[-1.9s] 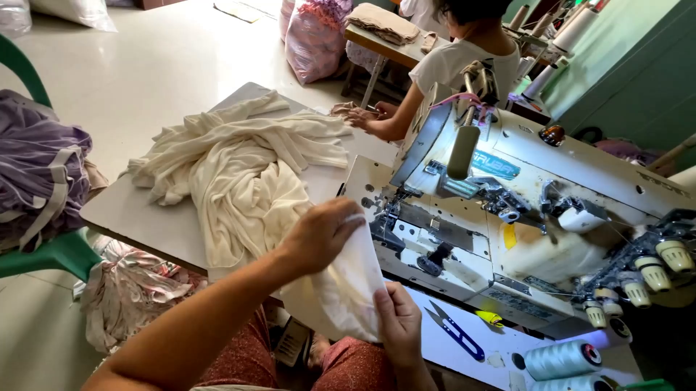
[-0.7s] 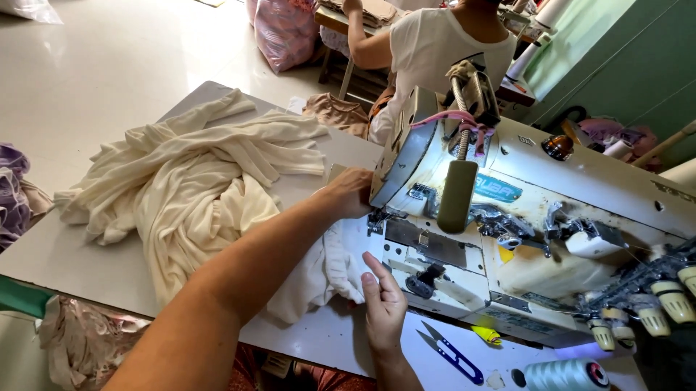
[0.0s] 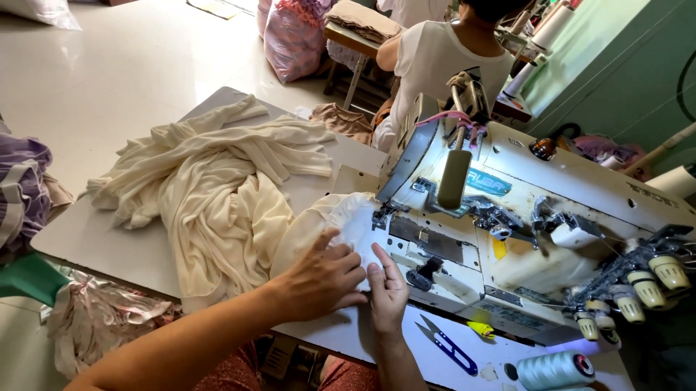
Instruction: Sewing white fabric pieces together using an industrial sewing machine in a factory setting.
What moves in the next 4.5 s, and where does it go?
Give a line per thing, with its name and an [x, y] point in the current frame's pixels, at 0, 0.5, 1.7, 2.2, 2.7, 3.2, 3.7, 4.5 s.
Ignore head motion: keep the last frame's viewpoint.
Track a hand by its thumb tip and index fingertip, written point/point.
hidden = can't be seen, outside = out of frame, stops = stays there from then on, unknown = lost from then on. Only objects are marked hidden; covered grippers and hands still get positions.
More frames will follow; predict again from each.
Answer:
white garment: [321, 244] [301, 266] [316, 277] [314, 283] [313, 266] [325, 261] [327, 258] [290, 260]
left hand: [368, 300]/[355, 279] [292, 228]/[316, 220] [369, 231]/[362, 240] [361, 256]/[362, 256] [363, 198]/[359, 212] [373, 194]/[373, 194] [374, 177]/[370, 180] [272, 226]/[279, 219]
right hand: [374, 266]/[378, 246] [348, 273]/[346, 252] [365, 290]/[367, 286] [361, 298]/[368, 300] [374, 268]/[370, 267] [367, 276]/[367, 265] [369, 266]/[367, 256] [344, 268]/[339, 254]

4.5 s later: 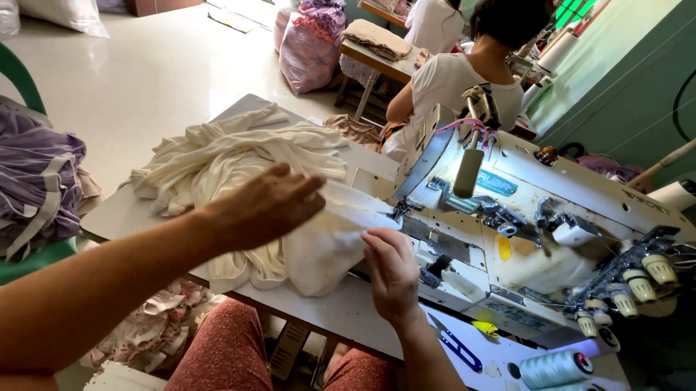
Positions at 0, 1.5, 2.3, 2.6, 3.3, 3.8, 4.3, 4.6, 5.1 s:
white garment: [321, 239] [329, 247] [332, 201] [335, 200] [328, 212] [323, 232] [338, 245] [339, 235] [331, 225]
left hand: [305, 210]/[312, 204] [306, 223]/[315, 216] [318, 172]/[324, 158] [313, 172]/[335, 151] [310, 224]/[306, 220] [305, 262]/[290, 263] [380, 282]/[385, 252] [384, 242]/[386, 236] [383, 240]/[378, 241]
right hand: [368, 247]/[365, 235] [363, 332]/[379, 345] [380, 265]/[381, 257] [385, 247]/[385, 237] [354, 242]/[352, 230] [342, 268]/[348, 261] [385, 314]/[387, 309] [383, 284]/[383, 277] [383, 276]/[385, 268]

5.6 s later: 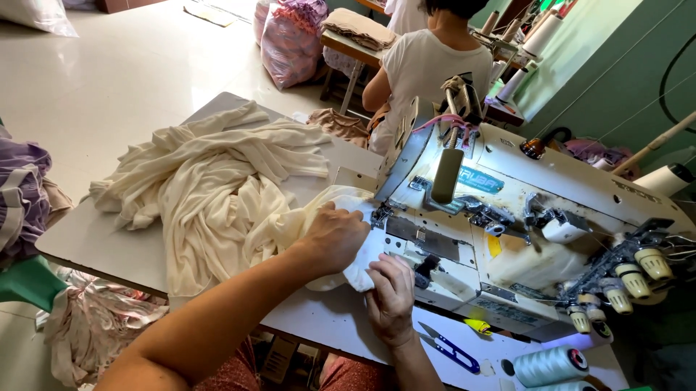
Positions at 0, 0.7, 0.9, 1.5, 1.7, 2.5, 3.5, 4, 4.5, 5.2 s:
white garment: [304, 230] [319, 246] [322, 246] [318, 248] [300, 251] [306, 289] [312, 229] [310, 210] [309, 218] [319, 237]
left hand: [349, 237]/[352, 241] [362, 223]/[361, 223] [366, 213]/[380, 204] [346, 212]/[334, 209] [328, 229]/[301, 228] [300, 278]/[300, 265] [308, 201]/[318, 188] [304, 174]/[310, 164] [364, 296]/[360, 292] [368, 247]/[367, 224]
right hand: [369, 280]/[368, 272] [369, 271]/[369, 263] [373, 258]/[370, 252] [372, 253]/[371, 249] [370, 258]/[376, 239] [337, 358]/[344, 359] [352, 310]/[360, 317] [372, 261]/[366, 257] [366, 283]/[366, 275] [364, 305]/[369, 296]

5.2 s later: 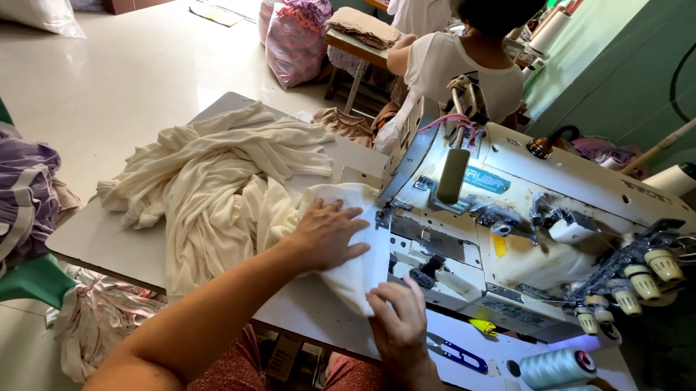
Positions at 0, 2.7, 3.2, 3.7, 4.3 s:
white garment: [321, 237] [307, 210] [307, 210] [299, 208] [294, 220]
left hand: [371, 247]/[370, 223] [393, 205]/[405, 182] [377, 262]/[385, 263] [357, 207]/[361, 218] [334, 216]/[333, 205]

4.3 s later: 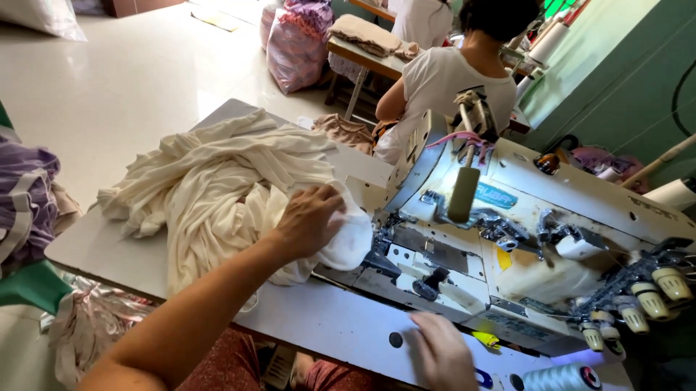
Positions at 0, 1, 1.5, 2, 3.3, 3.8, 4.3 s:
white garment: [304, 228] [285, 239] [296, 236] stops
blue thread snips: [478, 377] [373, 269] [385, 293] [383, 296] [379, 293] [368, 279] [377, 294]
left hand: [342, 224]/[341, 213] [347, 224]/[344, 230] [358, 314]/[366, 291] [359, 262]/[355, 266] [362, 237]/[354, 241] [366, 235]/[353, 241] [357, 244]/[349, 255]
right hand: [407, 330]/[408, 312] [375, 260]/[384, 265] [386, 291]/[390, 289] [382, 295]/[384, 292] [375, 291]/[380, 286] [368, 274]/[373, 260] [375, 290]/[379, 275]

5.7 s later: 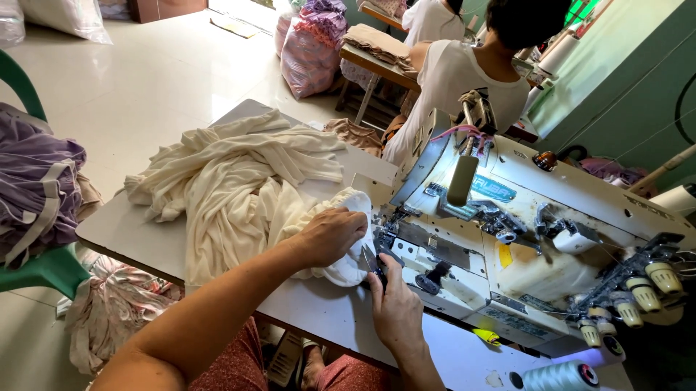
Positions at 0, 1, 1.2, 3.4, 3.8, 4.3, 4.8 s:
white garment: [310, 226] [329, 227] [442, 202] hidden hidden hidden hidden
blue thread snips: [375, 269] [439, 343] hidden [444, 363] stops
white garment: hidden hidden hidden [283, 238] [283, 238] [298, 258] [313, 250]
left hand: [362, 230]/[356, 236] [379, 157]/[380, 154] [469, 116]/[481, 102] [332, 263]/[341, 270] [291, 296]/[291, 295] [326, 289]/[331, 287] [324, 292]/[339, 272]
right hand: [370, 276]/[382, 256] [419, 321]/[423, 303] [456, 334]/[434, 288] [378, 389]/[368, 375] [367, 358]/[361, 348] [339, 306]/[334, 301] [384, 313]/[384, 294]

